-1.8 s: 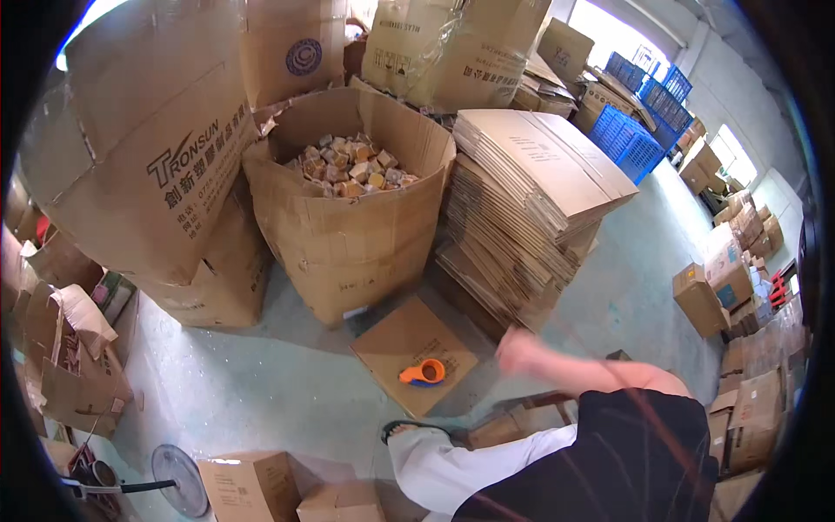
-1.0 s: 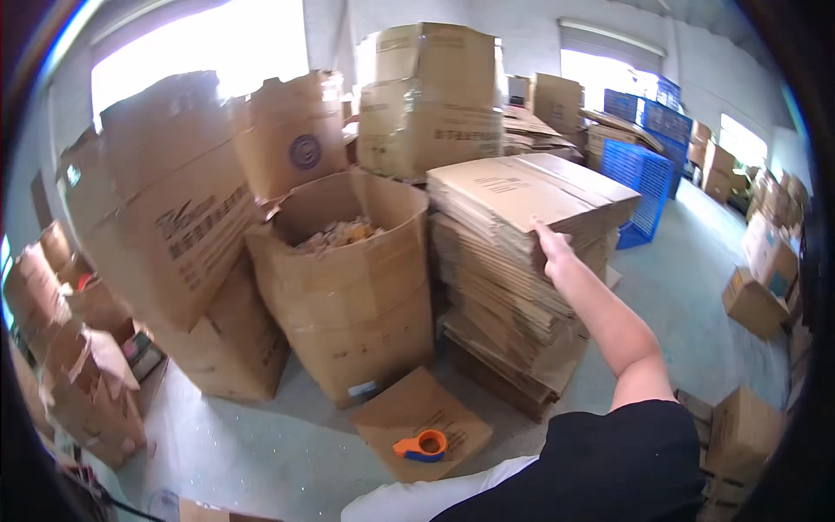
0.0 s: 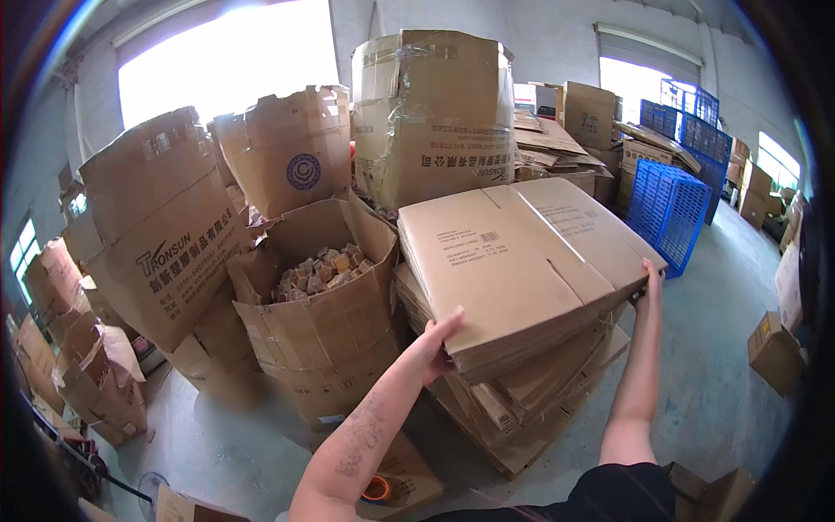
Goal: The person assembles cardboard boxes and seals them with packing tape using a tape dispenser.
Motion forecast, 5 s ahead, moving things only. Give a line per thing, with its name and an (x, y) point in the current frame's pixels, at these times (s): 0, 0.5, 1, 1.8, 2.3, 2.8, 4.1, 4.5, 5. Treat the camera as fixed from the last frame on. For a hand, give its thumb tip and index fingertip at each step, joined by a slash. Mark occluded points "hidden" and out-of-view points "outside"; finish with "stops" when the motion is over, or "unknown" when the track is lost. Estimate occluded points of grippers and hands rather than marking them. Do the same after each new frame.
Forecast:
bundle of flattened cardboard boxes: (524, 274) (517, 299) (301, 366) hidden hidden hidden hidden hidden hidden
printed brown cardboard box: (524, 254) (515, 293) (298, 360) outside hidden hidden outside outside outside
left hand: (457, 307)/(463, 315) (452, 423)/(433, 376) (325, 518)/(279, 437) unknown
right hand: (646, 258)/(654, 260) (694, 288)/(685, 276) (668, 254)/(643, 232) (232, 480)/(230, 452) outside outside outside outside outside

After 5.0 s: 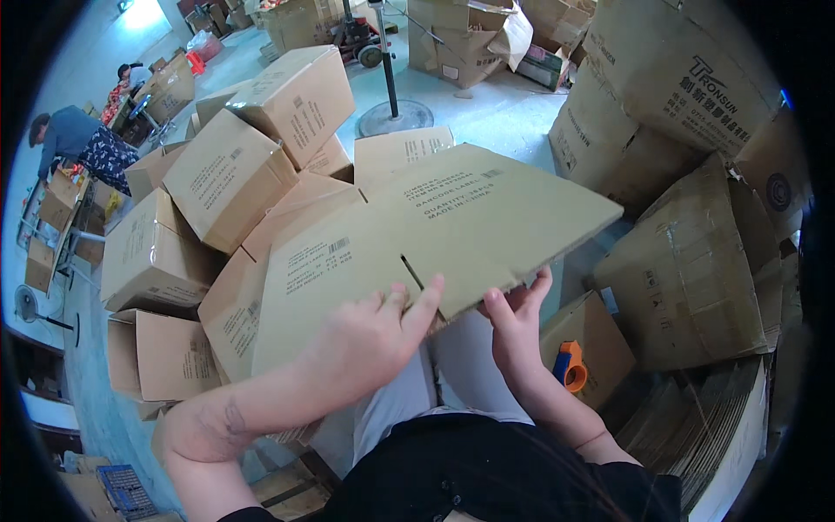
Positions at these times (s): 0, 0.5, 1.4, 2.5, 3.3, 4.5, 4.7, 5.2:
printed brown cardboard box: (417, 248) (467, 174) (458, 208) (443, 349) (627, 399) (568, 316) (550, 341) (553, 306)
left hand: (400, 330)/(432, 281) (439, 169)/(451, 133) outside (358, 144)/(422, 153) (406, 99)/(413, 114) (419, 37)/(424, 100) (267, 102)/(354, 73) (384, 455)/(261, 321)
right hand: (485, 291)/(531, 253) (511, 147)/(580, 122) unknown

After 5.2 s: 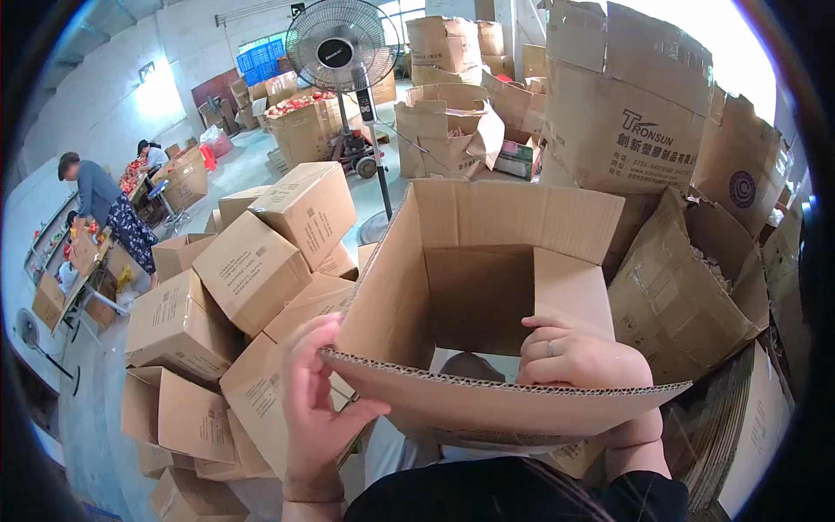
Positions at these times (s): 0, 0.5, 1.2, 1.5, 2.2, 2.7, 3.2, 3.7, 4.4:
printed brown cardboard box: (483, 320) (506, 324) (503, 313) (531, 327) (493, 321) (493, 321) (546, 196) (492, 308) (546, 338)
left hand: (386, 402)/(319, 330) (321, 436)/(466, 410) (390, 327)/(376, 279) (434, 412)/(441, 375) (475, 344)/(464, 321) (474, 350)/(465, 331) (437, 227)/(412, 191) (295, 459)/(350, 427) (418, 395)/(411, 327)
right hand: (526, 392)/(523, 384) (546, 416)/(541, 410) (612, 346)/(647, 282) (490, 440)/(485, 416) (545, 325)/(554, 329) (551, 297)/(552, 303) (663, 266)/(638, 255) (644, 437)/(622, 423) (689, 364)/(712, 312)

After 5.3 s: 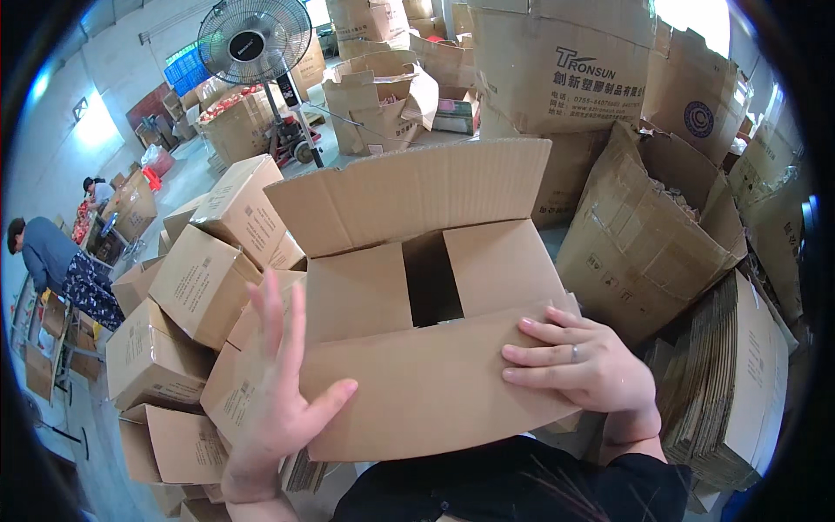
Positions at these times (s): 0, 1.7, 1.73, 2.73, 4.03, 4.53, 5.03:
printed brown cardboard box: (431, 320) (447, 331) (435, 339) (387, 359) (387, 359) (387, 359) (385, 350)
orange and blue tape dispenser: hidden (524, 150) (475, 163) (256, 337) (296, 334) (273, 342) (291, 340)
left hand: (353, 387)/(291, 285) (380, 351)/(396, 312) (383, 350)/(399, 313) (316, 281)/(334, 310) (270, 330)/(278, 342) (311, 338)/(316, 346) (341, 337)/(341, 337)
right hand: (536, 393)/(515, 372) (553, 137)/(523, 111) (518, 140)/(486, 128) (391, 270)/(383, 262) (379, 288)/(415, 274) (360, 298)/(402, 282) (370, 298)/(405, 282)

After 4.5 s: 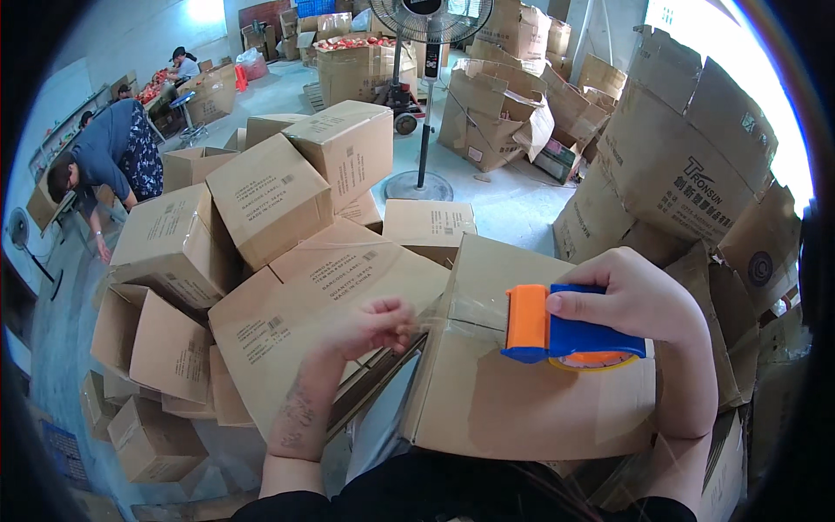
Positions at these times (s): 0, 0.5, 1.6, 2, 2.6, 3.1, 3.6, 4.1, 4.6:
printed brown cardboard box: (532, 359) (540, 360) (578, 343) (606, 369) (593, 365) (589, 363) (573, 352) (527, 367) (502, 363)
orange and blue tape dispenser: (569, 326) (573, 328) (695, 338) (707, 380) (743, 357) (644, 381) (657, 384) (669, 387) hidden
left hand: (409, 309)/(408, 318) (441, 322)/(434, 320) (414, 322)/(453, 305) (407, 319)/(428, 316) (404, 316)/(423, 314) (405, 315)/(421, 318) (441, 326)/(476, 324) (477, 357)/(514, 350) (466, 360)/(506, 353)
right hand: (552, 304)/(561, 302) (551, 307)/(561, 304) (691, 334)/(682, 318) (717, 366)/(704, 357) (753, 349)/(736, 331) (645, 370)/(641, 362) (642, 366)/(644, 366) (643, 363)/(649, 359) (648, 366)/(650, 367)

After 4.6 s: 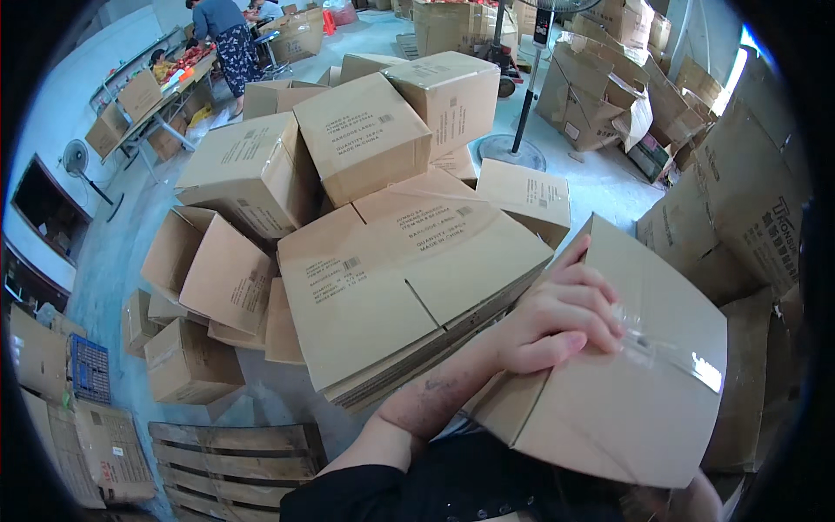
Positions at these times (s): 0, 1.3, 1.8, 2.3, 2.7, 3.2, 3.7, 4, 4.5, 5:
printed brown cardboard box: (613, 359) (619, 399) (619, 399) (619, 399) (654, 361) (661, 351) (615, 334) (651, 349) (651, 365) (623, 362)
orange and blue tape dispenser: hidden (641, 321) (675, 321) (681, 314) (733, 468) (741, 331) (708, 262) (700, 279) (698, 323) (692, 311)
left hand: (574, 347)/(608, 348) (584, 393)/(590, 280) (593, 320)/(616, 304) (646, 233)/(653, 226) (578, 250)/(590, 227) (530, 371)/(506, 302) (474, 413)/(413, 334) (586, 436)/(625, 356) (615, 364)/(632, 323) (613, 335)/(625, 297)
right hand: (698, 396)/(698, 398) (642, 360)/(658, 276) (649, 414)/(704, 301) (680, 377)/(694, 242) unknown

